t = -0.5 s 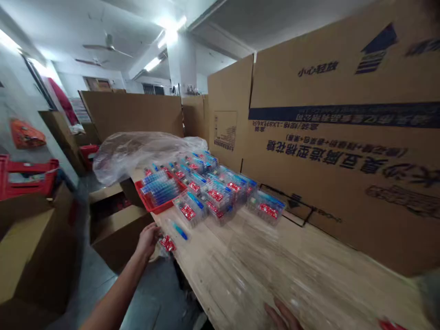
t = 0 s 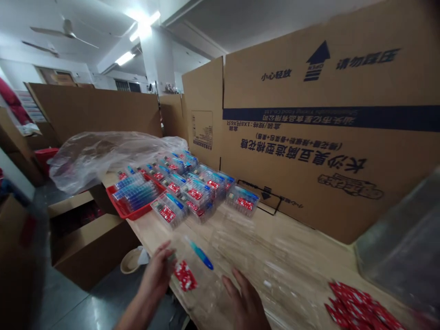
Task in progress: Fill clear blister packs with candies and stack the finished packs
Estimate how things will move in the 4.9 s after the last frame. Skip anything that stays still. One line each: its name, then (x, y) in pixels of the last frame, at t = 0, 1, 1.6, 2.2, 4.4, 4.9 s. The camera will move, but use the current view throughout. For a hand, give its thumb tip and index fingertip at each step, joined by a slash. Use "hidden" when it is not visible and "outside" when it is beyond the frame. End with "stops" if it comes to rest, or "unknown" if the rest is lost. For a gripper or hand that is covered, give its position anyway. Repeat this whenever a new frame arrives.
filled clear blister pack: (190, 266) (247, 253) (195, 170) (189, 174) hidden hidden
left hand: (172, 253)/(169, 243) (145, 226)/(136, 224) (147, 229)/(143, 228) (147, 230)/(143, 228) unknown
right hand: (221, 313)/(220, 280) (254, 274)/(254, 242) (195, 178)/(201, 166) (185, 180)/(192, 171) unknown

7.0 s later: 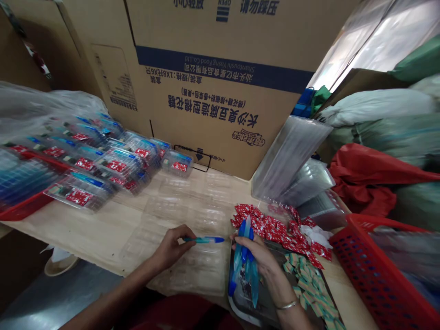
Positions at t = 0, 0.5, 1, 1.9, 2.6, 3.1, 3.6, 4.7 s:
bunch of blue pen-shaped candy tubes: (243, 261) (222, 254) (236, 252) (230, 243) (221, 194) (221, 208) (215, 221) (220, 242)
left hand: (195, 244)/(197, 246) (220, 256)/(218, 236) (203, 214)/(209, 213) (224, 240)/(218, 233) (211, 217)/(208, 209) (210, 215)/(211, 215) (205, 222)/(205, 209) (176, 176)/(172, 176)
right hand: (234, 239)/(235, 236) (218, 228)/(221, 231) (234, 224)/(234, 228) (219, 225)/(222, 225) (209, 185)/(212, 184) (213, 194)/(215, 196) (202, 214)/(204, 216) (209, 235)/(210, 236)

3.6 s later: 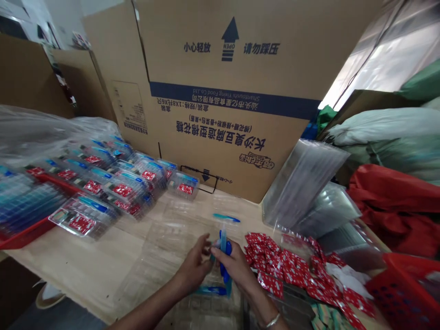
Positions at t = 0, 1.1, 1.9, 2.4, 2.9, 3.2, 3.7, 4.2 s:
bunch of blue pen-shaped candy tubes: (224, 258) (231, 287) (217, 263) (205, 260) (176, 249) (180, 255) (188, 257) (128, 287)
blue pen-shaped candy tube: hidden hidden hidden (216, 239) (233, 200) (227, 195) (224, 195) (224, 195)
left hand: (213, 259)/(213, 241) (181, 199)/(178, 199) (212, 241)/(220, 238) (217, 265)/(219, 262) (185, 252)/(188, 244) (187, 261)/(191, 254) (198, 261)/(202, 251) (149, 262)/(153, 255)
right hand: (209, 249)/(212, 251) (218, 278)/(218, 276) (210, 242)/(210, 244) (218, 234)/(213, 243) (234, 193)/(235, 199) (233, 187)/(232, 190) (214, 220)/(213, 213) (211, 234)/(212, 233)

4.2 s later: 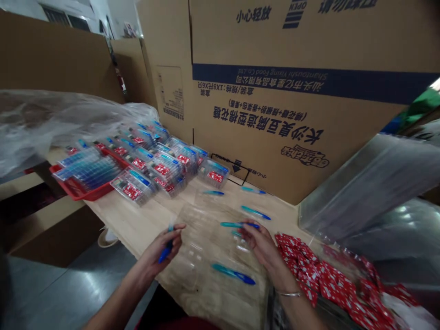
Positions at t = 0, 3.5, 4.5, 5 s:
bunch of blue pen-shaped candy tubes: (166, 247) hidden (264, 276) hidden
blue pen-shaped candy tube: (240, 236) hidden (202, 208) (202, 208)
small bunch of blue candy tubes: hidden hidden outside (250, 296)

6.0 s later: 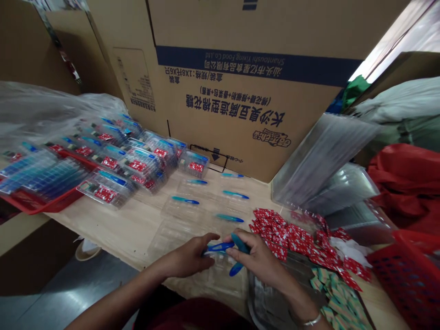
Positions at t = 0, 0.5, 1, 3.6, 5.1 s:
small bunch of blue candy tubes: (239, 253) (239, 261) (240, 270) outside hidden
blue pen-shaped candy tube: (219, 247) (219, 258) (219, 263) (181, 231) (181, 231)
left hand: (211, 262)/(221, 239) (207, 276)/(217, 256) (219, 273)/(212, 264) (224, 244)/(224, 244) (274, 216)/(271, 214)
right hand: (225, 249)/(220, 243) (225, 261)/(224, 262) (229, 265)/(227, 266) outside (281, 223)/(278, 225)

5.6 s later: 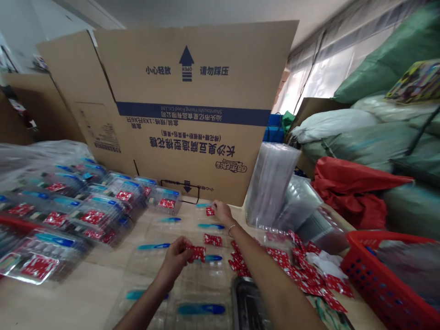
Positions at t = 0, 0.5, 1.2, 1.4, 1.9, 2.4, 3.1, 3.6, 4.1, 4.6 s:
red and white sachet: (196, 253) (203, 325) outside stops
red and white sachet: hidden hidden (239, 268) (210, 272) (215, 284) stops
red and white sachet: hidden hidden hidden hidden (240, 243) (210, 249) (168, 237) stops
red and white sachet: hidden hidden hidden hidden hidden (225, 253) (180, 263) (160, 269) (157, 270) (157, 270)
red and white sachet: hidden hidden hidden hidden hidden hidden hidden (241, 257) (176, 297) outside
left hand: (194, 251)/(190, 249) (198, 318)/(197, 319) (193, 301)/(200, 298) (191, 298)/(199, 288) (206, 303)/(211, 294) (217, 274)/(214, 257) (164, 236)/(167, 235) (153, 273)/(154, 267) (176, 300)/(180, 274) outside/(138, 315)
right hand: (212, 206)/(213, 208) (230, 231)/(233, 231) (245, 261)/(241, 263) (222, 281)/(217, 285) (246, 247)/(240, 242) (226, 257)/(226, 260) (179, 268)/(175, 261) (245, 253)/(237, 255) (193, 290)/(184, 292) (244, 269)/(240, 268)

